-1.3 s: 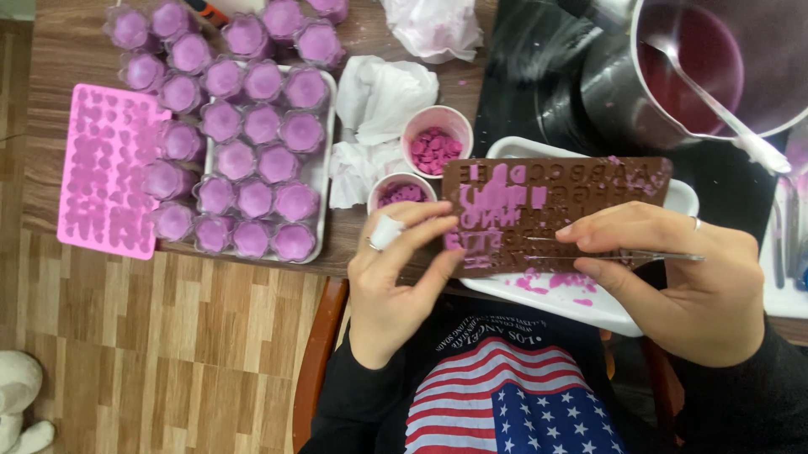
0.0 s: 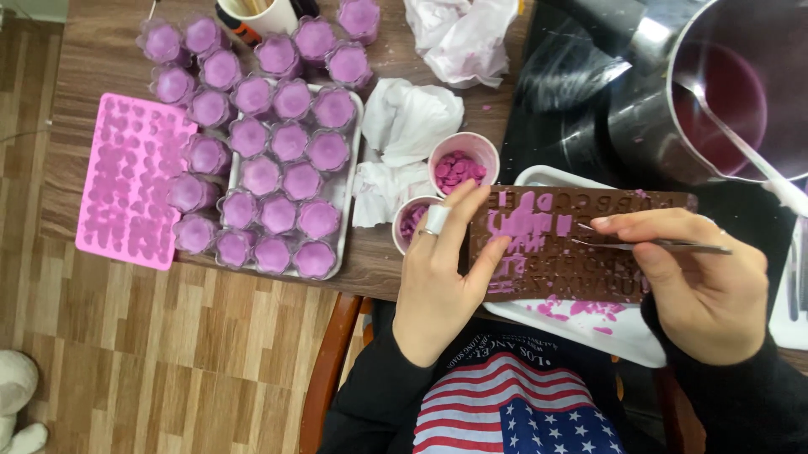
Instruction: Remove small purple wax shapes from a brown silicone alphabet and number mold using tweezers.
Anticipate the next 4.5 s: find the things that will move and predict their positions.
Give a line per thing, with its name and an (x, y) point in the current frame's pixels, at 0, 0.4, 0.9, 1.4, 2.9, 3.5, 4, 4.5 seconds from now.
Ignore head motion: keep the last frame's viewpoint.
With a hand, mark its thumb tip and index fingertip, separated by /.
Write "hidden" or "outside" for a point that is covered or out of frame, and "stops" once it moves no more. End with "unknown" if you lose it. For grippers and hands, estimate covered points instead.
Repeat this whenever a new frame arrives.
brown silicone alphabet mold: (578, 245) (594, 258) (594, 264) (588, 261) stops
metal tweezers: (650, 245) (650, 252) (644, 261) (609, 285) (618, 305) (617, 302) (620, 299) (636, 292)
small purple wax letter: (563, 224) (563, 224) (563, 224) (580, 246) (573, 252) (576, 255) (578, 249) (592, 241)
left hand: (504, 243)/(483, 189) (528, 224)/(505, 178) (533, 233)/(523, 220) (545, 232)/(530, 191) (551, 239)/(517, 182) (554, 245)/(520, 183) (550, 243)/(517, 184) (547, 237)/(520, 192)
right hand: (642, 241)/(625, 230) (634, 251)/(626, 234) (614, 254)/(611, 238) (575, 265)/(581, 243) (560, 272)/(574, 240) (559, 275)/(571, 241) (567, 263)/(571, 236) (581, 247)/(587, 228)

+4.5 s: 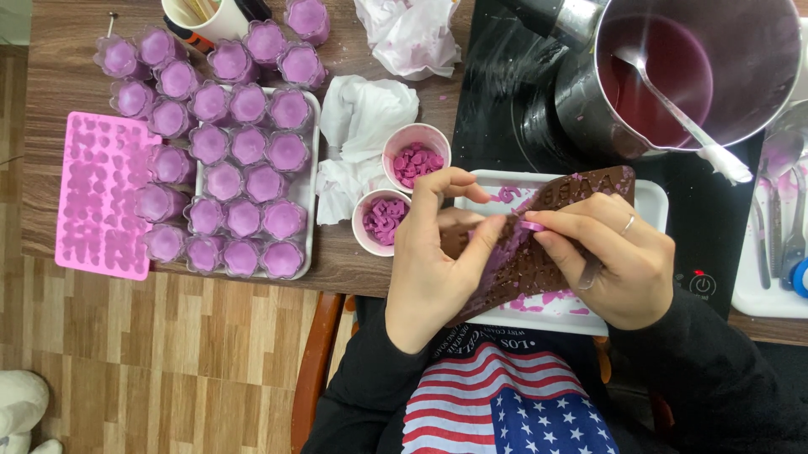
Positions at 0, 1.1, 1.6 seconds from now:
brown silicone alphabet mold: (535, 243) (529, 220) (529, 220)
metal tweezers: (588, 272) hidden (657, 250)
small purple wax letter: (532, 226) (553, 252) (554, 263)
left hand: (499, 225)/(468, 182) (547, 267)/(555, 235) (556, 275)/(551, 245)
right hand: (536, 232)/(538, 213) (563, 255)/(559, 245) (580, 259)/(624, 251)

